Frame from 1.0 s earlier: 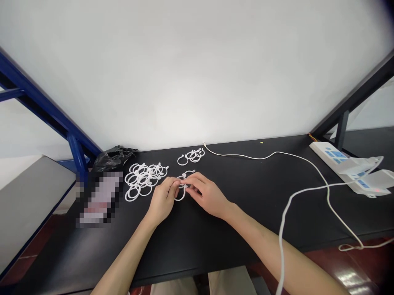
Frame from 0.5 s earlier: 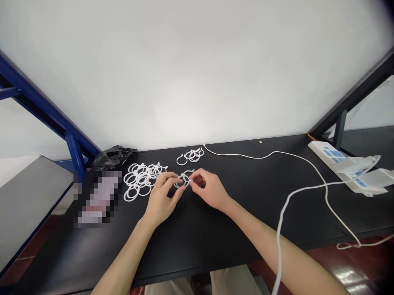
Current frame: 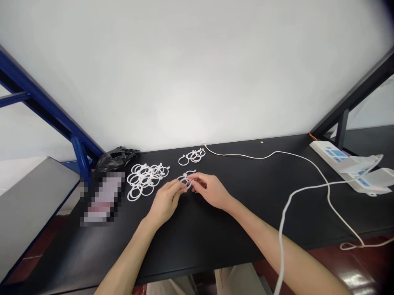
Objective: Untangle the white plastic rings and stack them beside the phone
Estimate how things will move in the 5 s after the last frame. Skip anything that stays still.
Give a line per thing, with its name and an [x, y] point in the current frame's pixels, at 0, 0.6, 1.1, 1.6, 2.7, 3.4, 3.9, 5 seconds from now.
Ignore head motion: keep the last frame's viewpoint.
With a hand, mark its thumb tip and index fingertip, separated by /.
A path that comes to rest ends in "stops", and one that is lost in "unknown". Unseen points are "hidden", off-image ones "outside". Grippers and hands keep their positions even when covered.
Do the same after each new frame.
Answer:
white plastic ring: [191, 175] [191, 175] [191, 175] [194, 175] [201, 170] [201, 170] [200, 170] [187, 183]
left hand: [182, 187]/[185, 192] [184, 187]/[186, 190] [165, 177]/[163, 179] [186, 188]/[188, 187] [186, 188]/[188, 190] [185, 189]/[188, 189] [167, 177]/[164, 180] [187, 191]/[189, 186]
right hand: [192, 182]/[187, 180] [193, 181]/[188, 179] [195, 183]/[192, 179] [197, 180]/[196, 181] [191, 186]/[186, 184] [192, 182]/[189, 182] [199, 174]/[196, 172] [193, 182]/[190, 183]

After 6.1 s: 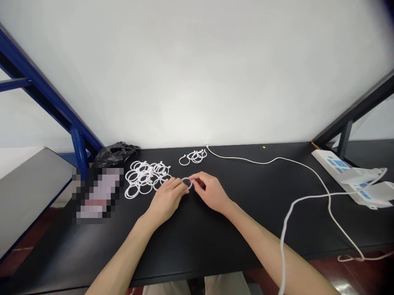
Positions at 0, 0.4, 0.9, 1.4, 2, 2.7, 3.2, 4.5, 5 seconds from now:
white plastic ring: [184, 161] [184, 161] [184, 161] [184, 161] [184, 161] [184, 161] [187, 169] [197, 172] [195, 173]
left hand: [186, 188]/[186, 192] [184, 188]/[185, 193] [183, 188]/[186, 192] [185, 189]/[187, 192] [183, 184]/[182, 186] [181, 177]/[182, 171] [186, 172]/[187, 174] [197, 176]/[199, 176] [196, 177]/[197, 177]
right hand: [195, 182]/[189, 180] [194, 182]/[189, 181] [194, 182]/[188, 181] [194, 182]/[189, 182] [193, 182]/[189, 176] [192, 183]/[189, 182] [195, 180]/[191, 176] [204, 168]/[199, 167] [202, 169]/[198, 168]

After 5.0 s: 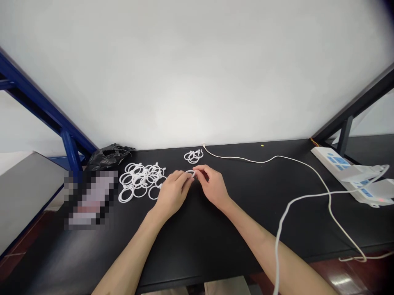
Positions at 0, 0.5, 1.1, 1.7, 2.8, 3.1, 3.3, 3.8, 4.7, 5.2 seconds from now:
tangled white plastic rings: [193, 156] [193, 156] [193, 155] [195, 175] [190, 178] [190, 177] [189, 177] [187, 179] [188, 177] hidden
left hand: [191, 178]/[193, 179] [148, 167]/[148, 168] [191, 174]/[193, 161] [192, 186]/[193, 186] [183, 178]/[185, 182] [187, 185]/[193, 188] [185, 185]/[195, 187] [184, 186]/[195, 190] [185, 184]/[186, 182] [178, 179]/[180, 184]
right hand: [197, 171]/[193, 169] [194, 176]/[190, 175] [195, 175]/[192, 175] [202, 176]/[196, 168] [192, 181]/[188, 177] [195, 174]/[191, 172] [196, 174]/[191, 169] [196, 176]/[191, 177] [193, 181]/[190, 181] [198, 179]/[195, 175]

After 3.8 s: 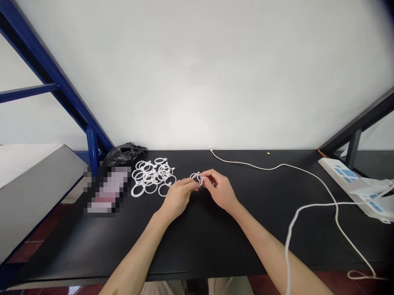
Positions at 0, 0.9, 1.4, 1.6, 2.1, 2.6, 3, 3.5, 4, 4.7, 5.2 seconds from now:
white plastic ring: hidden hidden [189, 174] [184, 173] [191, 179] [190, 183] [193, 182] [191, 174] hidden hidden hidden
white plastic ring: hidden hidden [200, 175] [200, 175] [200, 175] [200, 175] [200, 175] [200, 175] [201, 176] [197, 178] [192, 174]
tangled white plastic rings: [197, 179] [196, 178] hidden hidden hidden [215, 175] stops
left hand: [193, 186]/[203, 190] [194, 184]/[194, 182] [188, 179]/[189, 184] [184, 173]/[185, 177] [187, 173]/[192, 175] [189, 175]/[194, 177] [194, 179]/[196, 177] [191, 179]/[191, 179] [157, 169]/[157, 169] [193, 184]/[198, 182] [189, 173]/[191, 173]
right hand: [204, 177]/[199, 177] [200, 182]/[197, 182] [205, 180]/[202, 176] [205, 178]/[202, 174] [200, 183]/[194, 177] [199, 182]/[192, 180] [202, 178]/[196, 180] [203, 176]/[199, 171] [201, 181]/[198, 181] [199, 181]/[197, 184] [199, 182]/[196, 176]

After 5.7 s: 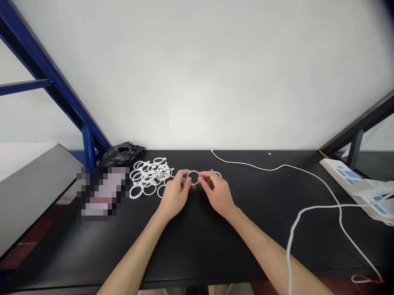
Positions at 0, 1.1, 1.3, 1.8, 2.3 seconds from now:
white plastic ring: [193, 178] [196, 180] [178, 179] hidden hidden
tangled white plastic rings: [216, 175] hidden hidden [214, 176] [202, 183]
left hand: [191, 177]/[192, 174] [199, 186]/[195, 192] [187, 179]/[178, 189] [172, 175]/[163, 187] [202, 188]/[198, 193]
right hand: [201, 179]/[198, 175] [206, 173]/[201, 174] [210, 171]/[206, 170] [211, 173]/[211, 171] [207, 181]/[208, 184]

